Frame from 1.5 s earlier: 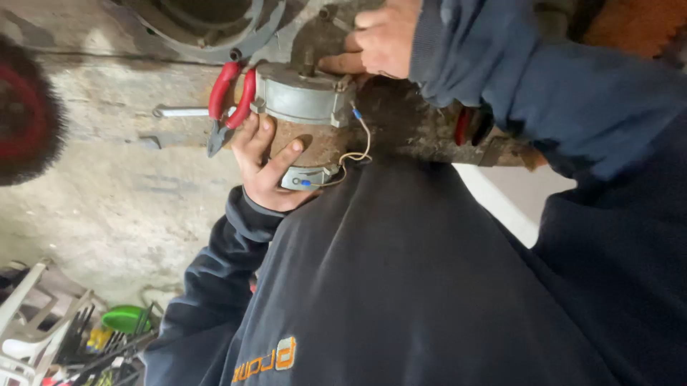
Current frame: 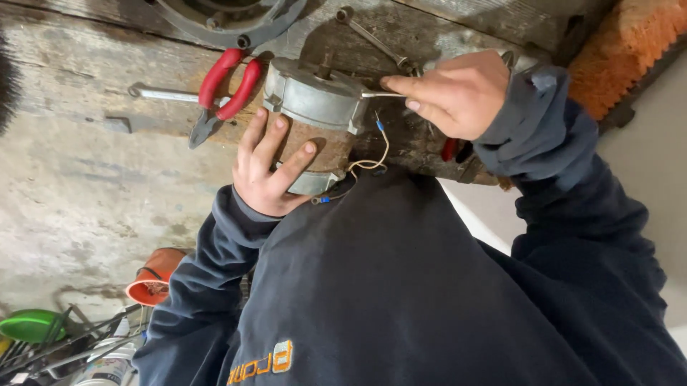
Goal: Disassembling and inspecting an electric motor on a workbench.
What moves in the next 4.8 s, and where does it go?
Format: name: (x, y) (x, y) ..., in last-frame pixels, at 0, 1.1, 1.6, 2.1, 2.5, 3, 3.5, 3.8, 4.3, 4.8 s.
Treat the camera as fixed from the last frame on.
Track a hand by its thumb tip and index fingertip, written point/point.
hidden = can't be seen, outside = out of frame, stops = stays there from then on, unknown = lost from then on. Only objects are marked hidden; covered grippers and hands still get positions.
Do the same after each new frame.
rusty electric motor with grey end caps: (311, 134) (316, 132) (331, 109) (331, 110) (327, 109) (318, 108) (323, 136) (305, 149) (292, 130) (292, 130)
red-handled cutting pliers: (223, 99) (223, 99) (223, 99) (223, 99) (223, 99) (223, 99) (223, 99) (223, 99) (223, 97) (141, 145)
small silver wrench: (389, 94) (371, 90) (380, 60) (371, 61) (392, 46) (365, 39) (392, 118) (378, 151) (366, 147) (378, 158)
left hand: (328, 184)/(311, 144) (329, 188)/(307, 138) (334, 181)/(299, 117) (333, 183)/(304, 120) (331, 173)/(302, 121) (330, 178)/(286, 119) (301, 207)/(298, 129) (268, 203)/(282, 129) (219, 119)/(206, 74) (161, 157)/(104, 118)
right hand: (410, 104)/(390, 85) (394, 101)/(369, 79) (381, 55)/(401, 66) (375, 59)/(378, 65) (406, 23)/(391, 31) (385, 30)/(397, 36) (384, 114)/(382, 105) (366, 167)/(370, 137) (358, 149)/(357, 125) (362, 160)/(375, 157)

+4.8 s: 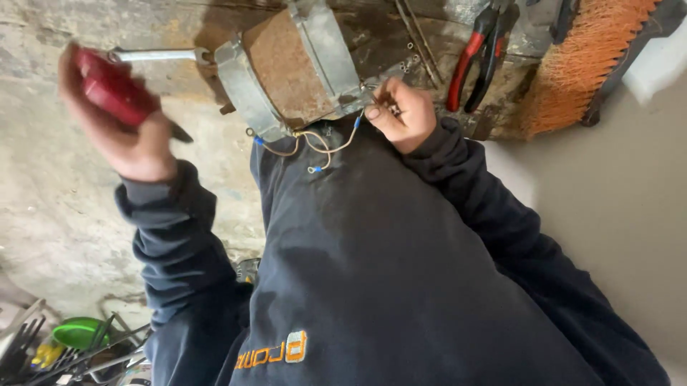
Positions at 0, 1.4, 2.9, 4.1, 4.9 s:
rusty electric motor with grey end caps: (288, 73) (327, 81) (164, 82) stops
red-handled cutting pliers: (120, 94) (315, 66) (136, 172) (113, 161) (115, 173)
small silver wrench: (384, 104) (381, 99) (340, 87) (324, 85) (323, 84)
left hand: (146, 111)/(75, 63) (296, 70)/(320, 36) (163, 171)/(83, 162) (159, 169)/(65, 128) (179, 178)/(76, 143)
right hand: (367, 107)/(381, 104) (363, 120)/(370, 73) (342, 113)/(332, 63) (322, 115)/(307, 58) (324, 112)/(309, 55)

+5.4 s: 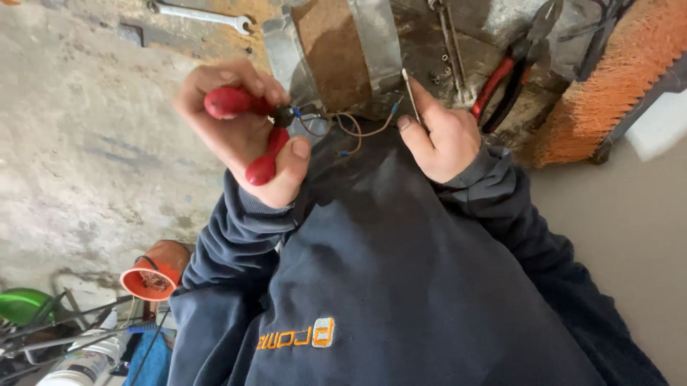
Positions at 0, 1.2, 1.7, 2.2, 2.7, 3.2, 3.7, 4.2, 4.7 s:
rusty electric motor with grey end caps: (333, 54) (354, 45) (374, 47) (360, 56) (369, 63) (372, 53) (363, 41) (359, 53) (362, 69)
red-handled cutting pliers: (255, 127) (259, 139) (269, 138) (274, 133) (270, 136) (264, 123) (275, 134) (272, 125) (266, 120)
small silver wrench: (411, 96) (409, 106) (419, 115) (406, 117) (409, 119) (412, 112) (410, 116) (404, 106) (401, 98)
left hand: (306, 140)/(236, 84) (300, 150)/(214, 100) (300, 150)/(216, 103) (309, 143)/(233, 88) (307, 145)/(224, 88) (300, 133)/(212, 73) (309, 141)/(237, 85) (311, 140)/(236, 84) (304, 138)/(227, 67)
right hand: (404, 121)/(408, 73) (400, 126)/(408, 85) (397, 140)/(419, 78) (379, 149)/(404, 78) (393, 138)/(405, 84) (410, 153)/(413, 78) (407, 149)/(403, 63) (397, 130)/(401, 65) (398, 122)/(401, 63)

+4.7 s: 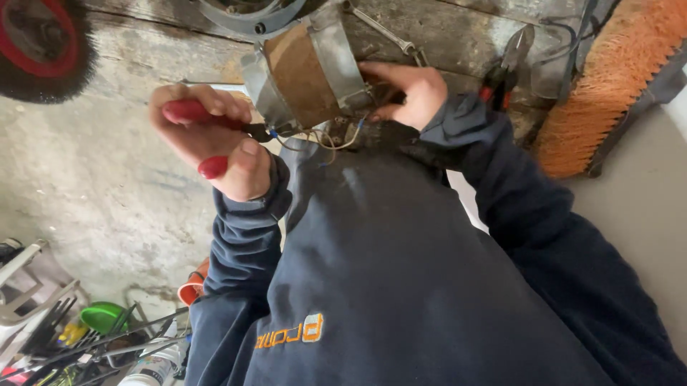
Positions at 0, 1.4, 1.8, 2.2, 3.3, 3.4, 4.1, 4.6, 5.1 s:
rusty electric motor with grey end caps: (303, 75) (280, 64) stops
red-handled cutting pliers: (217, 133) (203, 161) (192, 141) (194, 147) (207, 161) (207, 159) (204, 156) (212, 155) (216, 159)
small silver wrench: (371, 96) (388, 53) (383, 50) (378, 53) (373, 60) (371, 56) (361, 64) (359, 62) (364, 67)
left hand: (249, 143)/(180, 94) (208, 185)/(112, 134) (215, 163)/(114, 123) (233, 166)/(113, 126) (234, 165)/(161, 157) (244, 168)/(153, 155) (250, 159)/(199, 152) (254, 154)/(212, 153) (259, 157)/(212, 166)
right hand: (375, 120)/(364, 64) (382, 72)/(383, 52) (372, 73)/(368, 42) (368, 75)/(367, 51) (374, 80)/(376, 65) (376, 81)/(374, 71) (376, 86)/(371, 61) (363, 76)/(356, 42) (365, 87)/(362, 57)

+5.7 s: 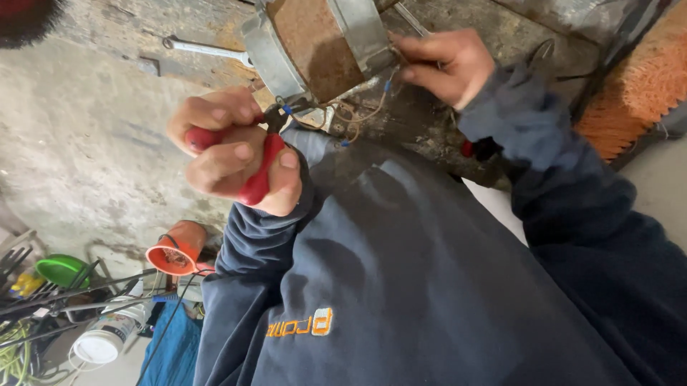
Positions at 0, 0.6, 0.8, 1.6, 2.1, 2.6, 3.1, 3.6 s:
small silver wrench: (399, 56) (411, 38) (415, 32) (405, 56) (417, 48) (428, 41) (407, 54) (408, 56)
left hand: (293, 151)/(241, 157) (287, 152)/(230, 155) (287, 149)/(231, 150) (298, 152)/(250, 159) (286, 149)/(226, 144) (290, 143)/(227, 139) (296, 144)/(240, 144) (294, 144)/(234, 146)
right hand: (406, 75)/(395, 41) (417, 37)/(407, 21) (409, 50)/(426, 46) (418, 80)/(417, 61) (394, 31)/(383, 17) (434, 64)/(435, 67) (418, 76)/(423, 84) (418, 78)/(412, 55)

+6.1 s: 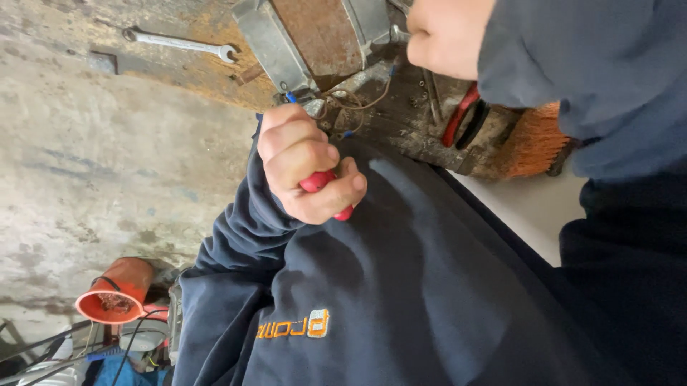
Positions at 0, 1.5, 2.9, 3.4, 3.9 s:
red-handled cutting pliers: (322, 184) (289, 158) (266, 125) (270, 127) (276, 126)
small silver wrench: (399, 34) (399, 54) hidden hidden hidden
left hand: (351, 150)/(364, 187) (329, 146)/(305, 148) (304, 119)/(265, 105) (306, 123)/(275, 107) (315, 126)/(288, 106)
right hand: (414, 45)/(429, 48) (416, 83)/(436, 82) unknown

